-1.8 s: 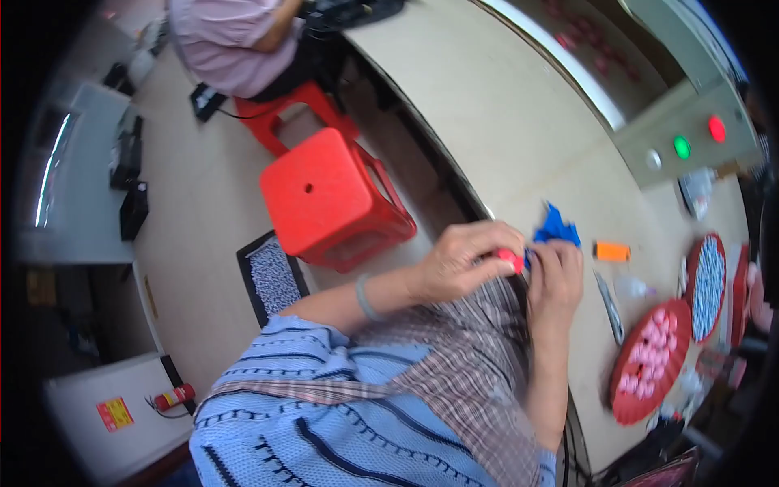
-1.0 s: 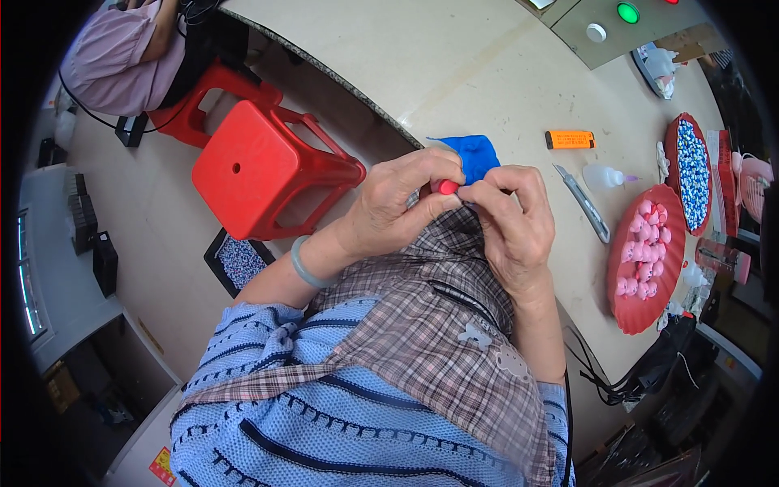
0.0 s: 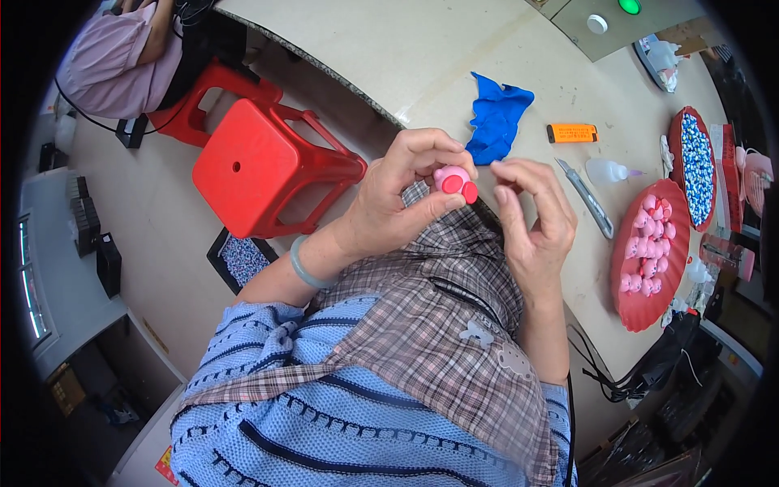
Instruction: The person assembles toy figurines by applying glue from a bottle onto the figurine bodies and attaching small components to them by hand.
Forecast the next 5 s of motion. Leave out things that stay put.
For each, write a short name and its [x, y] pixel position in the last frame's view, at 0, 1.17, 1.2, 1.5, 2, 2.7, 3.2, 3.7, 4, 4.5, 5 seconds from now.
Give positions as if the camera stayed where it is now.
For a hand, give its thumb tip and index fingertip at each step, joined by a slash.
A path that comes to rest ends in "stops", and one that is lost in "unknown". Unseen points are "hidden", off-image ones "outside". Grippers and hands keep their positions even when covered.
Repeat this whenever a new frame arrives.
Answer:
pink figurine with red feet: [455, 183] [474, 204] [474, 205] [474, 211] [479, 204] stops
left hand: [463, 197]/[456, 145] [469, 212]/[483, 190] [468, 212]/[482, 191] [470, 218]/[482, 200] [476, 216]/[489, 186] [471, 209]/[492, 178] [472, 211]/[490, 176] [477, 212]/[494, 183] stops
right hand: [501, 187]/[502, 162] [473, 221]/[497, 173] [474, 222]/[496, 173] [474, 230]/[491, 172] [477, 221]/[500, 180] [482, 214]/[507, 176] stops

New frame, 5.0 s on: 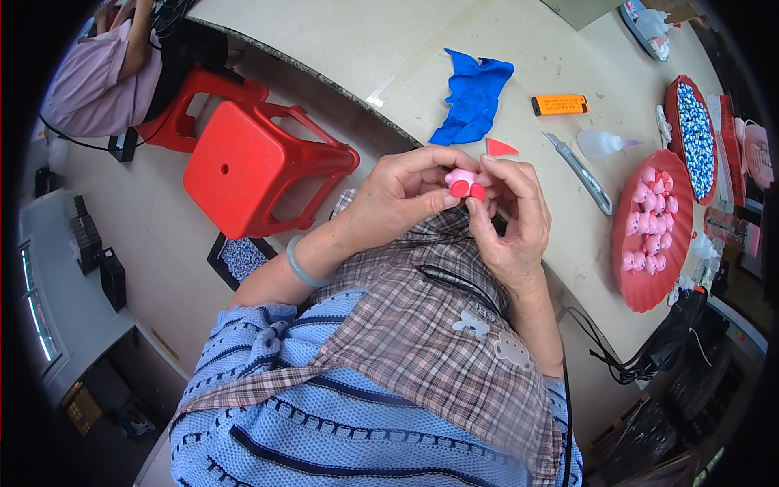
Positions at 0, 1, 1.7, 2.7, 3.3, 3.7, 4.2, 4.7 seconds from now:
pink figurine with red feet: [465, 184] [464, 188] [466, 192] [478, 189] [639, 251] stops
small glue bottle with purple nozzle: [600, 142] [600, 142] [600, 142] [600, 142] [600, 142] [600, 142] [595, 141] [583, 148]
left hand: [459, 199]/[475, 166] [465, 212]/[467, 172] [462, 208]/[473, 174] [474, 198]/[495, 161] [458, 189]/[478, 169] [428, 147]/[447, 134] [421, 20]/[442, 9] outside
right hand: [469, 196]/[485, 156] [478, 203]/[492, 156] [480, 199]/[497, 164] [478, 197]/[492, 159] [648, 239]/[668, 228] [579, 185]/[636, 163] [577, 137]/[608, 120] [573, 155]/[589, 131]

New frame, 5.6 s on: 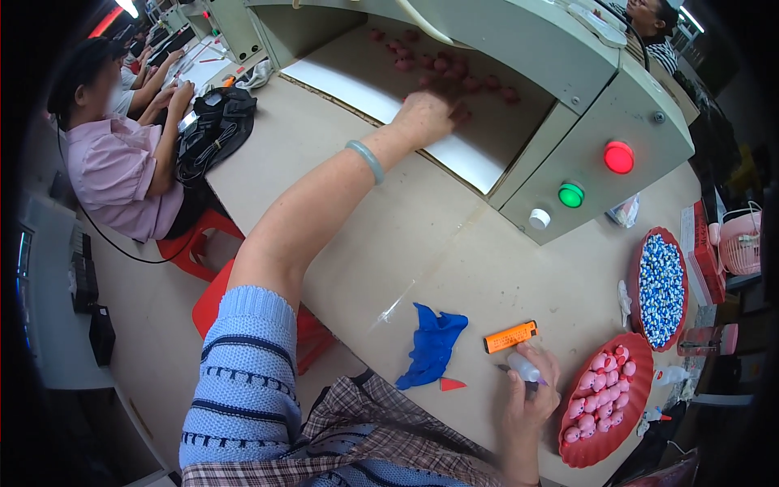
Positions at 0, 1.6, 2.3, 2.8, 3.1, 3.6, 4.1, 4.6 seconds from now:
small glue bottle with purple nozzle: [525, 368] [532, 377] [529, 405] [526, 404] [522, 401] [521, 399] [521, 402] [523, 407]
pink figurine with red feet: hidden [448, 292] [454, 400] [454, 402] [453, 411] [454, 408] [451, 414] [445, 410]
left hand: [454, 111]/[467, 98] [421, 270]/[457, 248] [431, 385]/[465, 384] [437, 390]/[461, 388] [437, 408]/[462, 390] [439, 411]/[464, 387] [456, 430]/[465, 399] [456, 427]/[472, 402]
right hand: [512, 368]/[528, 353] [518, 377]/[540, 362] [526, 399]/[536, 370] [527, 398]/[532, 375] [520, 397]/[524, 378] [518, 395]/[524, 375] [517, 397]/[524, 379] [509, 401]/[523, 381]

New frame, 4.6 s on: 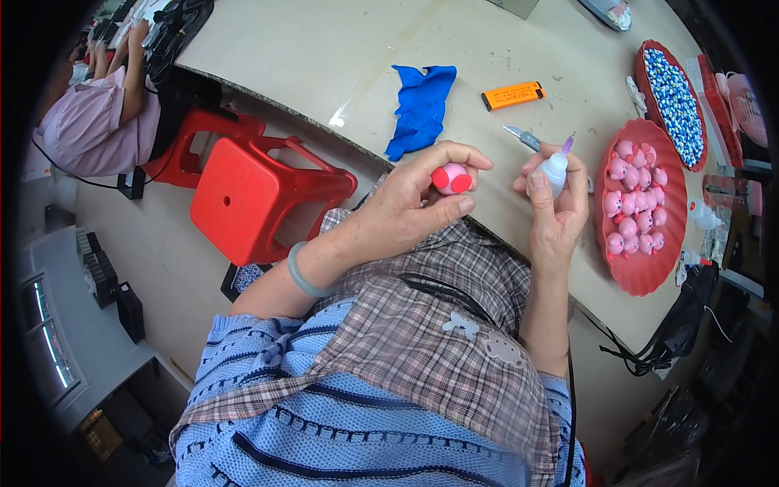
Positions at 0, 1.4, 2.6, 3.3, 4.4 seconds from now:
small glue bottle with purple nozzle: [551, 172] [524, 207] [523, 211] [523, 213] [533, 214]
pink figurine with red feet: [452, 179] [458, 191] [443, 216] [459, 197] [458, 202]
left hand: [471, 203]/[485, 167] [464, 195]/[485, 187] [439, 187]/[478, 188] [453, 186]/[482, 182] [463, 203]/[486, 201]
right hand: [532, 170]/[543, 148] [489, 208]/[505, 186] [488, 214]/[505, 190] [488, 215]/[504, 191] [505, 223]/[517, 192]

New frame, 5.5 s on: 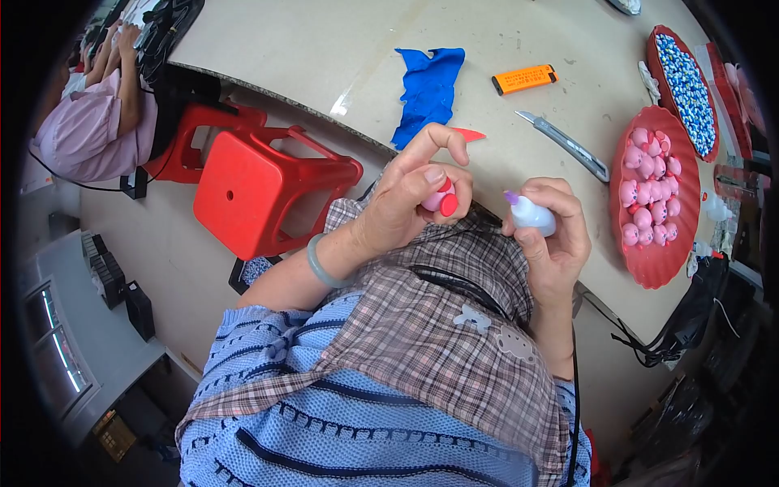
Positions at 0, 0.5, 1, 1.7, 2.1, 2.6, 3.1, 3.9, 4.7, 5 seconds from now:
small glue bottle with purple nozzle: [529, 214] [533, 218] [528, 222] [512, 226] [510, 224] [506, 223] [505, 224] [505, 227] [593, 148] [581, 106]
pink figurine with red feet: [442, 197] [432, 203] [430, 209] [435, 214] [435, 214] [436, 213] [439, 213] [443, 216] [448, 181] [462, 176]
left hand: [438, 164]/[457, 159] [433, 165]/[454, 163] [434, 171]/[456, 167] [441, 179]/[461, 174] [440, 178]/[460, 173] [444, 176]/[461, 174] [444, 180]/[463, 175] [452, 188]/[466, 181] [449, 179]/[474, 151] [461, 191]/[480, 153]
right hand: [514, 229]/[530, 189] [511, 234]/[535, 189] [541, 238]/[568, 178] [509, 246]/[548, 189] [510, 236]/[541, 184] [498, 239]/[540, 187] unknown

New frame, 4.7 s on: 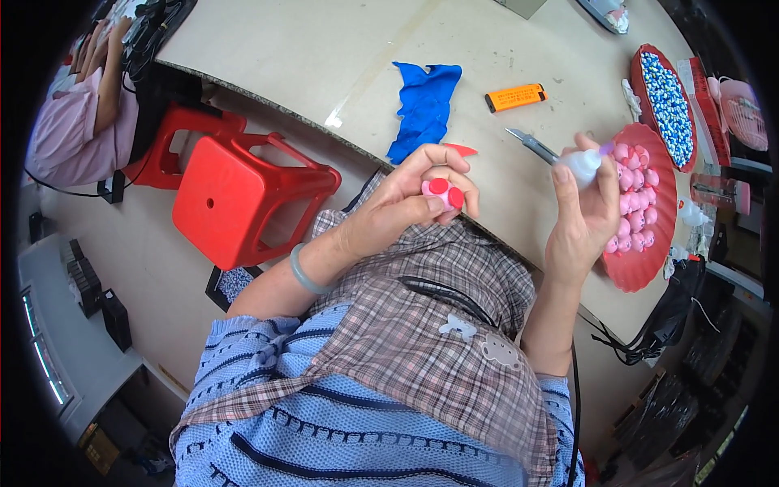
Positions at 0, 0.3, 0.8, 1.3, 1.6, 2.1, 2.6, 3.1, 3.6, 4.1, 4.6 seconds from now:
small glue bottle with purple nozzle: [581, 166] [569, 124] [561, 125] stops
pink figurine with red feet: [443, 196] [457, 191] [461, 186] [468, 201] [466, 200] [466, 202] [471, 204] [476, 207] [474, 206] [471, 207] [473, 200]
left hand: [445, 194]/[467, 167] [457, 205]/[474, 169] [458, 203]/[468, 169] [464, 212]/[479, 179] [463, 209]/[478, 180] [460, 208]/[472, 187] [467, 208]/[476, 187] [469, 212]/[476, 188] [459, 212]/[480, 184] stops
right hand: [559, 163]/[586, 140] [558, 125]/[569, 105] [510, 195]/[540, 171] [464, 214]/[490, 183] [466, 218]/[484, 187] [463, 212]/[478, 196] [471, 210]/[483, 201] [473, 215]/[493, 198] [475, 211]/[489, 197] [478, 211]/[481, 197] [479, 206]/[477, 189]

